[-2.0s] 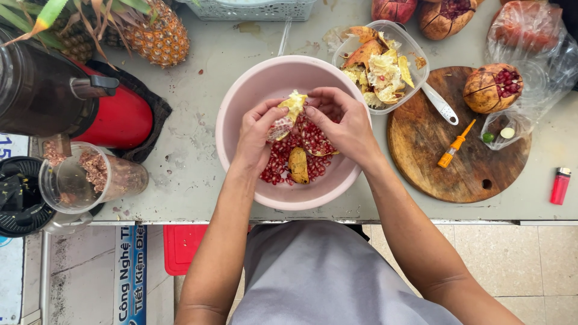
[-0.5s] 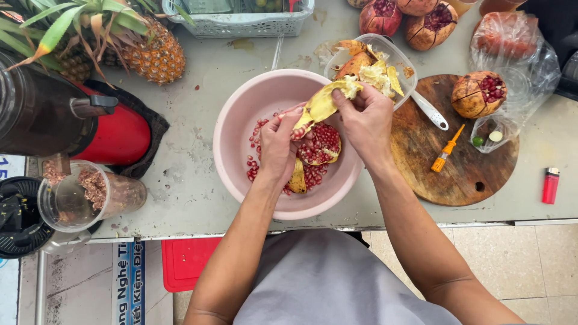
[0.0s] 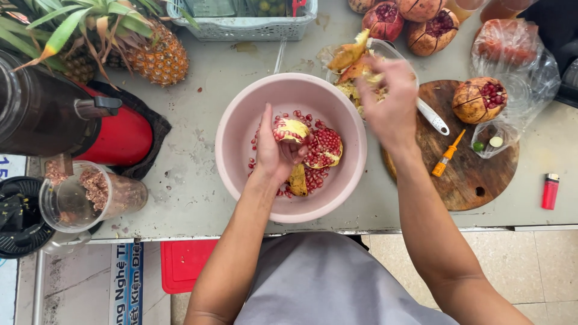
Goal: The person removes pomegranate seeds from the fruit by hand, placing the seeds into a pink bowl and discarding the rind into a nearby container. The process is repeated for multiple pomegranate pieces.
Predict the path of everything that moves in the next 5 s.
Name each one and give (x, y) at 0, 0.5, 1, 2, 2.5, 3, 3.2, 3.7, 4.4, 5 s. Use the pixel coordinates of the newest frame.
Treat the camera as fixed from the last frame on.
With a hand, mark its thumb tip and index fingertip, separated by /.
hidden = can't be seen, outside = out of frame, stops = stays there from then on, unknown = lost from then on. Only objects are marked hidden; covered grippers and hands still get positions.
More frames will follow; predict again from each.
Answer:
pomegranate chunk with red seeds: (291, 131) (297, 134) (304, 133) (304, 127) (303, 116) (307, 117) (310, 120) (295, 125) stops
left hand: (267, 102)/(301, 122) (284, 103)/(304, 128) (288, 108)/(322, 123) (301, 113)/(305, 119) (286, 104)/(296, 111) (292, 114)/(301, 109) (299, 119)/(308, 112) (281, 120)/(292, 115) (294, 127)/(301, 113) (301, 133)/(297, 110)
right hand: (356, 86)/(364, 63) (306, 137)/(302, 127) (372, 75)/(383, 55) (314, 124)/(314, 113) (316, 142)/(315, 131) (367, 84)/(370, 68) (324, 113)/(322, 101) (313, 107)/(303, 107) (311, 112)/(303, 113) (311, 116)/(306, 112)

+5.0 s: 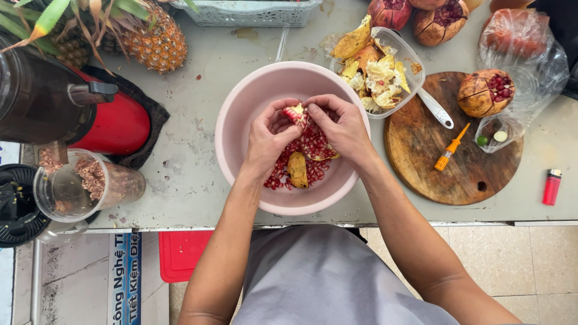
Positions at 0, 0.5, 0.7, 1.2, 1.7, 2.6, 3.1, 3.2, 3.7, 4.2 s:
left hand: (301, 126)/(297, 103) (304, 126)/(292, 92) (305, 127)/(292, 91) (307, 131)/(294, 88) (305, 125)/(289, 90) (312, 129)/(293, 87) (308, 126)/(292, 86) (309, 129)/(295, 88) (301, 124)/(297, 93) (303, 127)/(302, 106)

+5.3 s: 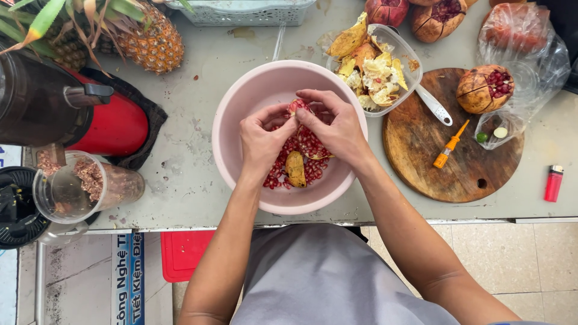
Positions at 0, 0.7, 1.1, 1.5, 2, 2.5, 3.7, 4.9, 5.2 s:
pomegranate chunk with red seeds: (297, 110) (301, 117) (299, 113) (300, 110) (303, 111) (284, 112) (277, 105) (287, 109) (285, 107)
left hand: (296, 117)/(292, 104) (299, 122)/(297, 108) (291, 117)/(292, 101) (302, 119)/(298, 100) (295, 122)/(297, 100) (269, 112)/(278, 96) (262, 109)/(269, 93) (270, 106)/(280, 93) (272, 105)/(282, 97)
right hand: (302, 111)/(300, 95) (306, 105)/(303, 99) (315, 99)/(303, 95) (309, 103)/(305, 97) (316, 97)/(305, 99) (306, 111)/(302, 100) (297, 121)/(295, 112) (340, 87)/(339, 74) (362, 72)/(361, 57)

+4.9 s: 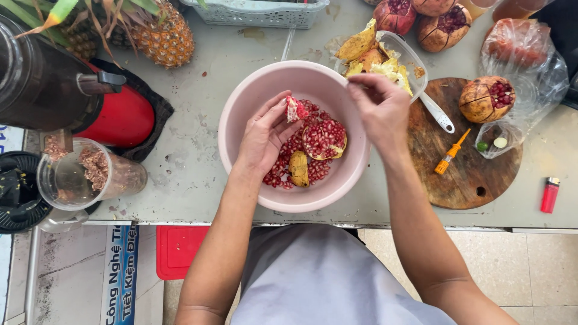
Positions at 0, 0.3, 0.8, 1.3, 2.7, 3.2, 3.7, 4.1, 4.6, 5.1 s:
left hand: (279, 105)/(289, 94) (281, 105)/(291, 97) (290, 109)/(293, 101) (285, 105)/(288, 100) (289, 112)/(293, 94) (286, 109)/(292, 93) (288, 109)/(294, 95) (296, 111)/(298, 100) stops
right hand: (349, 91)/(348, 78) (370, 77)/(370, 62) (303, 110)/(303, 94) (309, 104)/(304, 97) (319, 103)/(312, 97) (317, 106)/(312, 99) (312, 108)/(311, 98) (310, 110)/(308, 101) (313, 107)/(308, 103) (307, 112)/(307, 101)

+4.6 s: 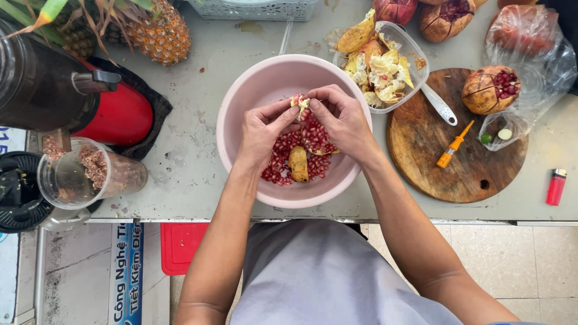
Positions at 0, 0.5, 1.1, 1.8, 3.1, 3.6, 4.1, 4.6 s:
pomegranate chunk with red seeds: (301, 105) (298, 102) (296, 101) (292, 97) (303, 103) (296, 102) (301, 100) (303, 104)
left hand: (295, 110)/(297, 98) (293, 108)/(297, 97) (285, 103)/(293, 91) (282, 101)/(284, 80) (303, 116)/(303, 91) (290, 114)/(292, 89) (299, 112)/(296, 88) (300, 114)/(299, 93)
right hand: (311, 103)/(307, 99) (305, 108)/(306, 97) (319, 96)/(312, 88) (336, 91)/(337, 83) (313, 99)/(309, 92) (323, 93)/(313, 83) (310, 103)/(310, 90) (313, 101)/(309, 93)

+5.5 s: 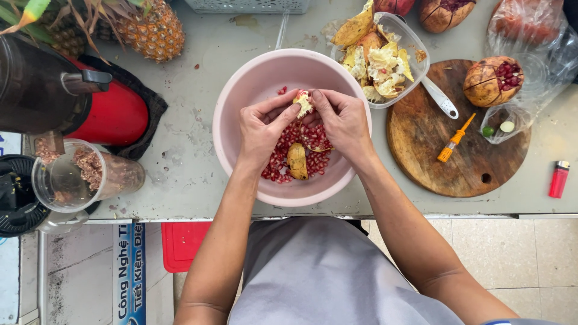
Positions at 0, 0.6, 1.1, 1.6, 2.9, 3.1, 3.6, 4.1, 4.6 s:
pomegranate chunk with red seeds: (303, 102) (297, 98) (303, 96) (302, 99) (297, 105) stops
left hand: (297, 108)/(296, 91) (284, 98)/(295, 93) (298, 107)/(299, 90) (289, 106)/(297, 94) (297, 108)/(297, 98) (298, 111)/(297, 103) (297, 110)/(298, 102) (292, 105)/(296, 101) (298, 111)/(296, 97)
right hand: (314, 93)/(304, 95) (304, 102)/(304, 87) (316, 94)/(312, 85) (312, 95)/(308, 87) (308, 100)/(302, 92) (305, 102)/(304, 94) (306, 100)/(302, 94) (307, 103)/(300, 93) (308, 102)/(304, 89)

